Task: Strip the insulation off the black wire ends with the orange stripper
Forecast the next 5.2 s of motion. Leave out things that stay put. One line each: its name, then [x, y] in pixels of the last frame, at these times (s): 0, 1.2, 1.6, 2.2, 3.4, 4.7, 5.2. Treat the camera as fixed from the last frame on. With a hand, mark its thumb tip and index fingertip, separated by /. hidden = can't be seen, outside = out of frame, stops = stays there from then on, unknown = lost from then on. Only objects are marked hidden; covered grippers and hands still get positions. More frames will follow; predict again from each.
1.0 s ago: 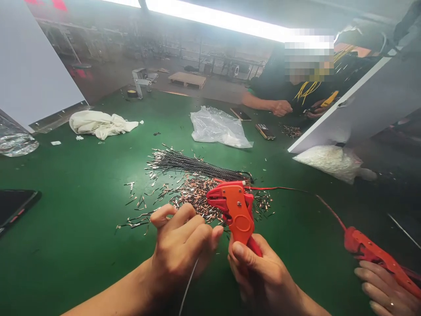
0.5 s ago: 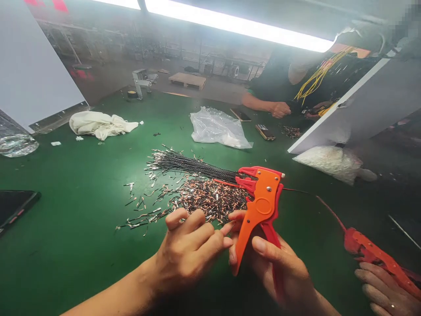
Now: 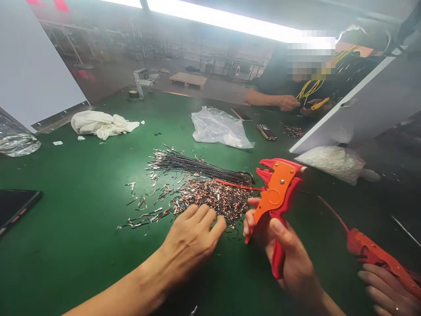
orange wire stripper: [275, 198] [209, 170] [205, 170] [203, 168] [211, 179] [199, 189] [206, 196]
short black wire piece: hidden [215, 233] [223, 238] hidden hidden [240, 201] [241, 211]
left hand: [213, 224]/[219, 227] [209, 224]/[216, 184] [209, 233]/[209, 211] [203, 229]/[208, 211] [234, 227]/[233, 223] [218, 214]/[222, 194] [225, 236]/[226, 203]
right hand: [273, 218]/[255, 203] [216, 256]/[219, 242] [247, 265]/[231, 260] unknown

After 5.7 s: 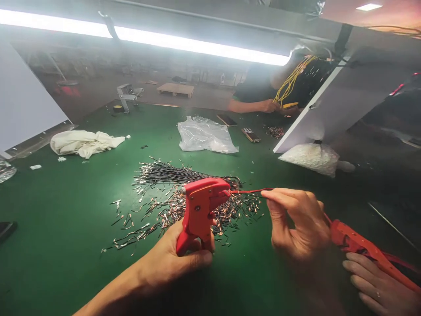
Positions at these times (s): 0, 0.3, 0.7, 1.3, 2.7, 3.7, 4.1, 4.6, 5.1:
orange wire stripper: [199, 217] [205, 225] [203, 222] [201, 221] [203, 221] [200, 219] [204, 222] [199, 220] [207, 226]
short black wire piece: [259, 194] [247, 198] [241, 201] stops
left hand: [211, 257]/[212, 237] [217, 267]/[210, 258] [213, 259]/[206, 248] [216, 263]/[202, 257] [219, 279]/[209, 257] [213, 256]/[195, 254] [217, 274]/[209, 252] [212, 264]/[199, 258] [218, 282]/[211, 257]
right hand: [271, 200]/[262, 198] [261, 205]/[251, 203] [257, 206]/[246, 204] [257, 204]/[248, 205] [257, 205]/[246, 205] [256, 206]/[246, 207] [257, 205]/[248, 206] [258, 206]/[248, 208] [257, 204]/[248, 204]

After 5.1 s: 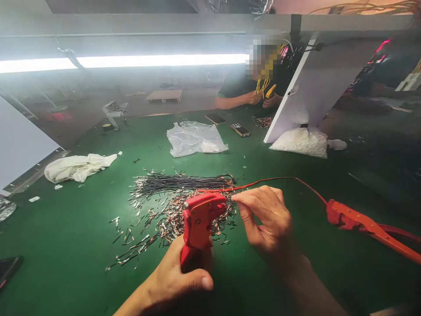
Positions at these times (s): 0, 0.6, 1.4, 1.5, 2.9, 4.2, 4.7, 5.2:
orange wire stripper: [199, 230] [197, 228] [191, 225] [194, 230] [192, 227] [184, 223] [194, 227] [197, 229]
left hand: [209, 283]/[207, 259] [204, 286]/[209, 258] [198, 264]/[195, 262] [198, 261]/[192, 263] [197, 282]/[204, 260] [196, 269]/[204, 242] [203, 282]/[210, 244] [204, 286]/[211, 249]
right hand: [242, 201]/[233, 202] [242, 203]/[233, 204] [247, 204]/[237, 206] [247, 204]/[237, 207] [249, 204]/[238, 203] [248, 198]/[239, 196] [246, 199]/[235, 196] [240, 202]/[229, 199]

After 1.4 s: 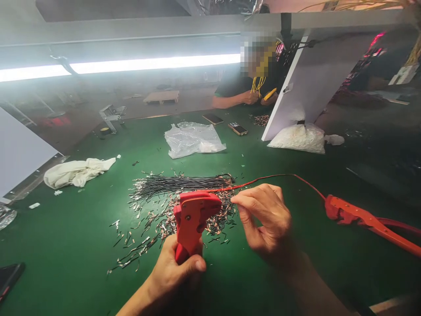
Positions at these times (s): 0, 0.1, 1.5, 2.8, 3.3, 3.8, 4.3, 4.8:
orange wire stripper: [190, 226] [193, 231] [191, 229] [183, 225] [193, 229] [196, 230] [197, 233] [196, 234]
left hand: [198, 265]/[195, 263] [198, 262]/[193, 264] [197, 282]/[204, 261] [195, 270]/[203, 243] [202, 282]/[209, 245] [203, 287]/[211, 249] [200, 287]/[210, 267] [202, 281]/[205, 276]
right hand: [244, 203]/[234, 206] [244, 204]/[234, 207] [246, 203]/[236, 203] [246, 197]/[236, 196] [244, 198]/[232, 196] [238, 202]/[226, 199] [233, 206]/[226, 211] [236, 206]/[228, 214]

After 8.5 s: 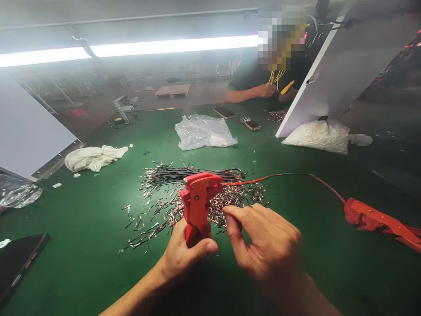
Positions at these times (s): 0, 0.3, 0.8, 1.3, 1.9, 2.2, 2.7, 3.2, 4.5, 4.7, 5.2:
orange wire stripper: [199, 209] [199, 212] [199, 221] [200, 221] [206, 223] stops
short black wire piece: [222, 210] [223, 204] [224, 211] [230, 202] [240, 197] [236, 199] [236, 200] [239, 200] [237, 194] stops
left hand: [216, 245]/[206, 245] [203, 261]/[214, 238] [189, 258]/[218, 250] [181, 246]/[218, 248] [208, 273]/[210, 257] [207, 269]/[209, 263] [204, 268]/[211, 263] [208, 262]/[208, 269] [193, 268]/[213, 250] [196, 273]/[214, 258] [197, 269]/[213, 263]
right hand: [232, 216]/[225, 214] [235, 211]/[228, 209] [235, 217]/[229, 219] [242, 208]/[235, 207] [257, 197]/[248, 198] [252, 200]/[241, 203] [252, 198]/[239, 203] [251, 200]/[238, 204] [251, 198]/[241, 199] [250, 198]/[241, 198] [251, 201]/[237, 203]

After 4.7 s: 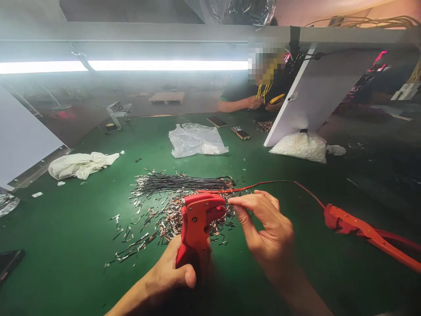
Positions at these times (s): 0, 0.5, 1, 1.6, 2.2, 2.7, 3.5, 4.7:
left hand: [186, 283]/[205, 268] [186, 279]/[203, 273] [192, 269]/[195, 272] [184, 292]/[208, 271] [187, 290]/[209, 273] [192, 285]/[209, 275] [194, 277]/[189, 274] [177, 289]/[211, 264]
right hand: [239, 207]/[230, 207] [239, 209]/[226, 212] [239, 209]/[228, 212] [238, 207]/[229, 209] [238, 207]/[229, 209] [245, 208]/[230, 210] [245, 211]/[230, 213] [247, 205]/[234, 206]

